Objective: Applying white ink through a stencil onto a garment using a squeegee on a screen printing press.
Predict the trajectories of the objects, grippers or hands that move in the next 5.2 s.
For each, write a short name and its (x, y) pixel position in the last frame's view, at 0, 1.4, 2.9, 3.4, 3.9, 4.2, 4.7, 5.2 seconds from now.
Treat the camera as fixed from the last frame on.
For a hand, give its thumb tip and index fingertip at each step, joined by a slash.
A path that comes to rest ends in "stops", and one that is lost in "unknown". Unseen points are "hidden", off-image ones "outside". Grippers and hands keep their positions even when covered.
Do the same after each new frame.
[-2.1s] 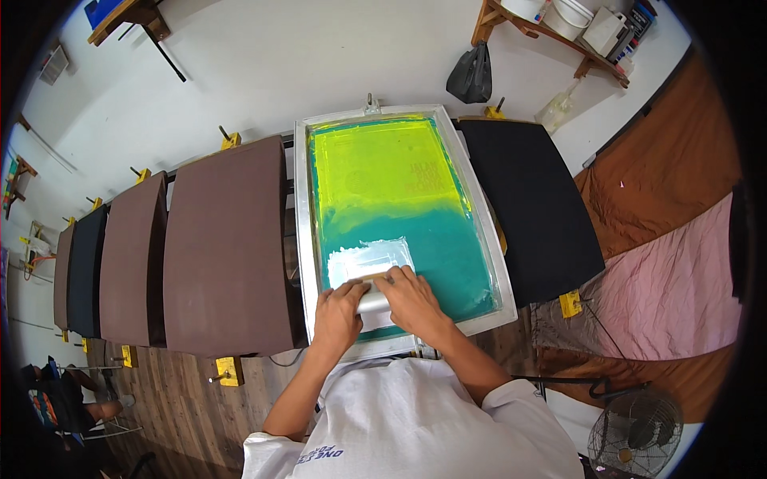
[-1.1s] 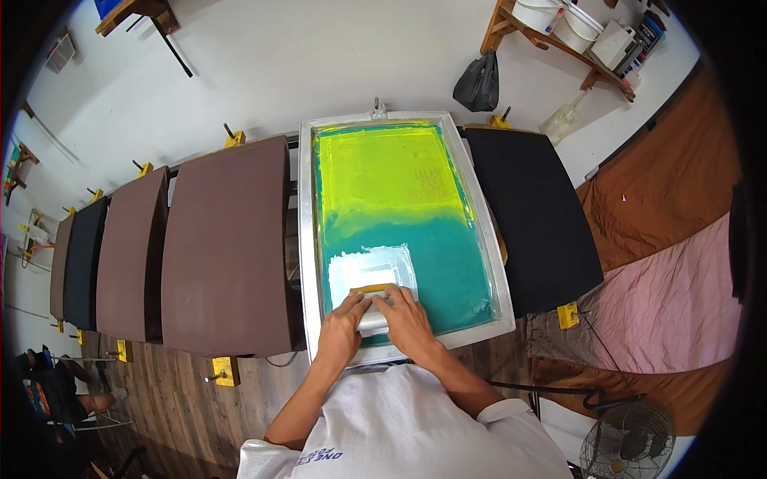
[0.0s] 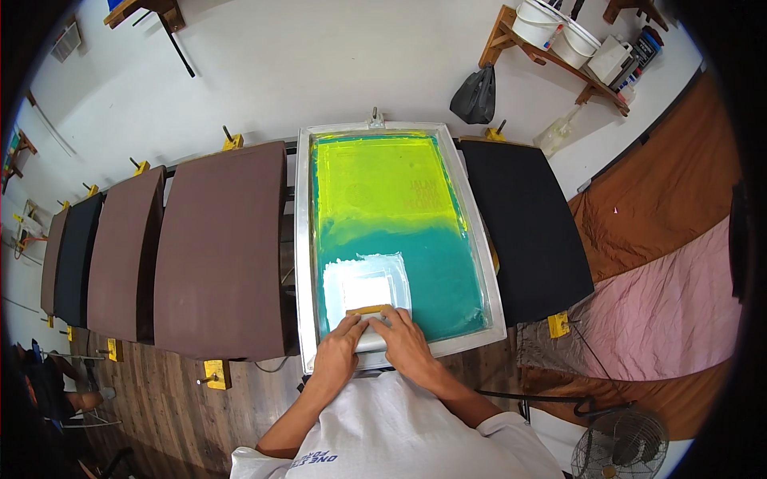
squeegee with aluminium handle: (370, 328) (374, 348) (375, 347) (374, 337) (374, 314) (386, 343) (372, 279) (368, 278)
left hand: (347, 351)/(364, 318) (351, 368)/(369, 339) (353, 357)/(368, 337) (352, 356)/(367, 331) (354, 327)/(365, 307) (364, 358)/(376, 335) (350, 290)/(363, 279) (345, 289)/(360, 277)
right hand: (392, 342)/(374, 320) (394, 353)/(378, 337) (398, 347)/(381, 330) (397, 348)/(381, 332) (397, 323)/(381, 303) (406, 346)/(390, 331) (392, 282)/(378, 273) (390, 282)/(375, 272)

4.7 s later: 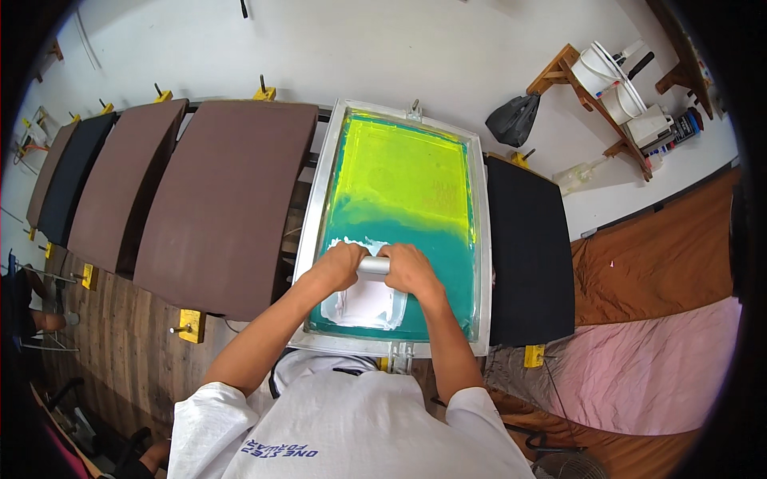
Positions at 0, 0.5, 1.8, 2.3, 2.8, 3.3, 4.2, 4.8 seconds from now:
squeegee with aluminium handle: (374, 265) (369, 263) (362, 315) (367, 327) (362, 329) stops
left hand: (349, 270)/(364, 263) (344, 268)/(361, 260) (340, 318)/(357, 304) (344, 339)/(356, 318) (345, 343)/(354, 320) (341, 345)/(354, 320) stops
right hand: (393, 273)/(380, 260) (390, 272)/(378, 258) (383, 325)/(374, 307) (399, 360)/(408, 355) (396, 356)/(394, 365) (396, 357)/(401, 369) (393, 355)/(388, 362) (390, 352)/(391, 361)

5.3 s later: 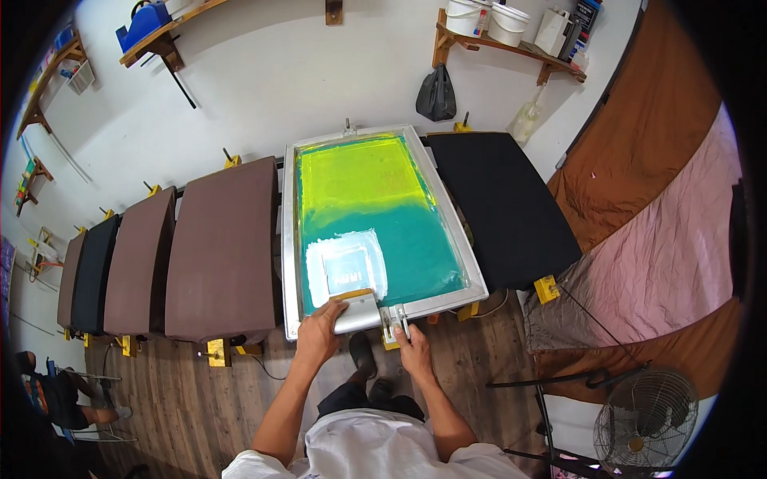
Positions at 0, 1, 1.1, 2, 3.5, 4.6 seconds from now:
squeegee with aluminium handle: (354, 311) (354, 311) (354, 311) (358, 310) (333, 266) (356, 307)
left hand: (335, 331)/(345, 304) (336, 330)/(345, 304) (336, 331)/(345, 305) (342, 329)/(347, 304) (317, 277)/(328, 263) (338, 325)/(349, 297)
right hand: (396, 327)/(405, 338) (395, 326)/(405, 337) (396, 327)/(404, 337) (398, 326)/(410, 339) (352, 267)/(345, 260) (374, 309)/(361, 297)

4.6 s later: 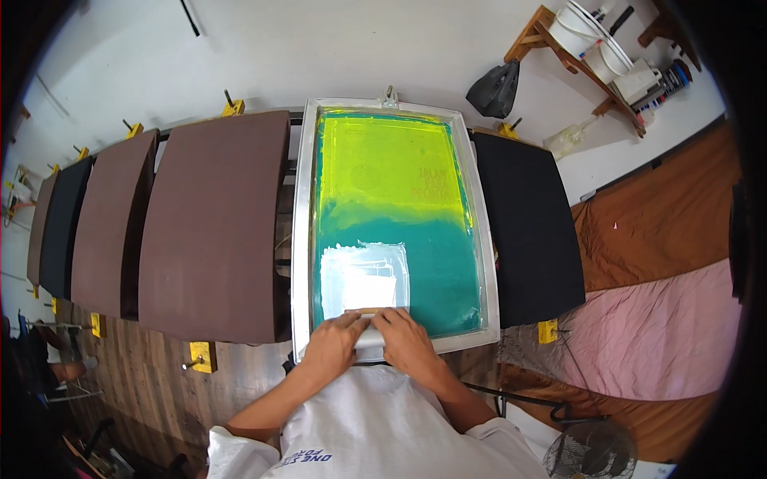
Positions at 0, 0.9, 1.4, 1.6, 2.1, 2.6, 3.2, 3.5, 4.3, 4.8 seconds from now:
squeegee with aluminium handle: (370, 331) (376, 325) (370, 336) (365, 295) (367, 317) (363, 299) (361, 273) (361, 288) (367, 336) (370, 338)
left hand: (346, 348)/(363, 318) (354, 334)/(368, 313) (348, 351)/(365, 325) (343, 305)/(359, 283) (343, 334)/(361, 308) (343, 308)/(361, 285) (342, 286)/(357, 268) (340, 295)/(358, 277) (343, 363)/(364, 330) (349, 370)/(365, 338)
right hand: (390, 336)/(377, 322) (394, 332)/(379, 310) (388, 338)/(373, 324) (386, 294)/(375, 286) (386, 329)/(377, 314) (383, 300)/(372, 286) (384, 281)/(374, 270) (383, 293)/(371, 278) (385, 357)/(373, 328) (417, 422)/(378, 393)

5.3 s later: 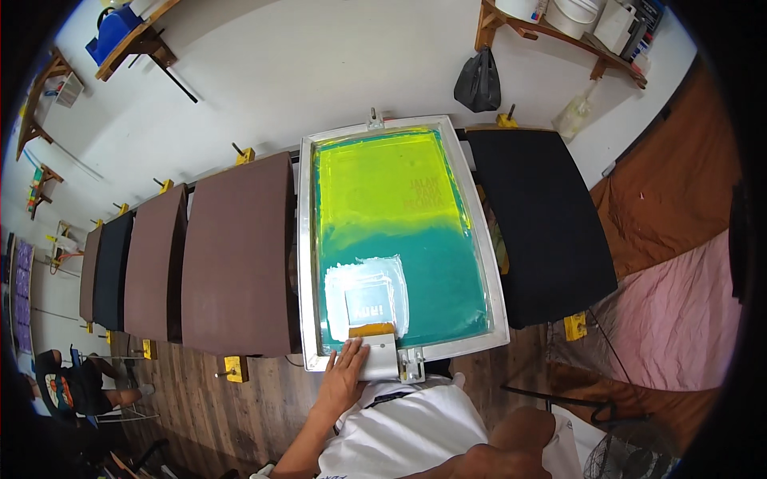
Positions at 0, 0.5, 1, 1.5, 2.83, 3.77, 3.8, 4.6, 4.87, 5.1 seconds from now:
squeegee with aluminium handle: (373, 352) (350, 348) stops
aluminium screen printing frame with green and yellow mesh: (394, 235) (396, 233) (387, 232) (391, 232) (249, 231) (254, 245) (254, 247) (257, 251) (249, 248) (234, 251)
left hand: (361, 382)/(365, 345) (345, 364)/(330, 338) (295, 322)/(306, 346) (295, 319)/(307, 340) (156, 303)/(175, 320) (179, 310)/(193, 328) (179, 310)/(193, 328) (188, 317)/(205, 330) (186, 319)/(198, 327) (187, 331)/(180, 319)
right hand: outside (509, 302)/(500, 312) (487, 296)/(492, 302) (502, 286)/(495, 298) (348, 299)/(359, 310) (346, 304)/(362, 323) (345, 304)/(362, 323) (345, 308)/(354, 319) (344, 320)/(351, 303) (275, 331)/(278, 333)

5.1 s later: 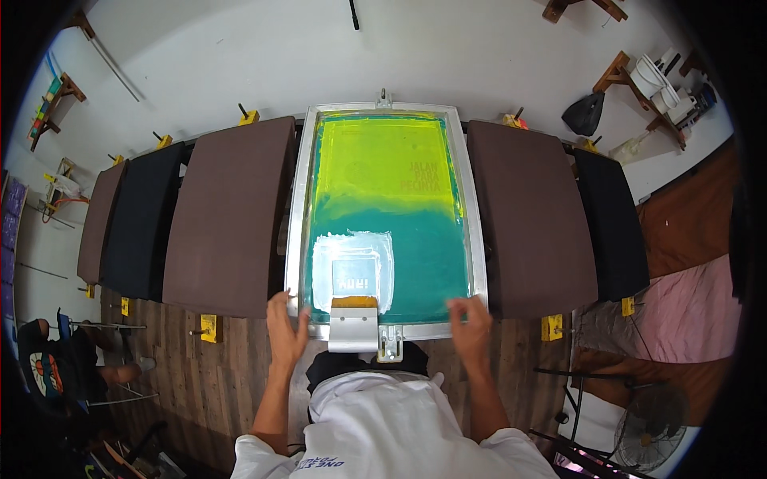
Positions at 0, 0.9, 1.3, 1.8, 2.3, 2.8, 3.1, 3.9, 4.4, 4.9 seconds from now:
squeegee with aluminium handle: (354, 326) (361, 316) (354, 285) (359, 285) (355, 310) (345, 278) (360, 291) (340, 301) (366, 259) (365, 306)
left hand: (306, 309)/(290, 293) (342, 323)/(356, 310) (339, 292)/(352, 274) (341, 292)/(357, 273) (339, 316)/(354, 300) (337, 287)/(353, 267) (334, 302)/(353, 277) (322, 308)/(337, 289) (352, 264)/(365, 255) (346, 310)/(362, 296)
right hand: (456, 304)/(457, 305) (378, 321)/(374, 307) (374, 290)/(365, 274) (379, 289)/(372, 276) (375, 319)/(368, 303) (365, 286)/(362, 274) (359, 295)/(364, 288) (359, 303)/(349, 291) (384, 264)/(378, 256) (382, 316)/(379, 305)

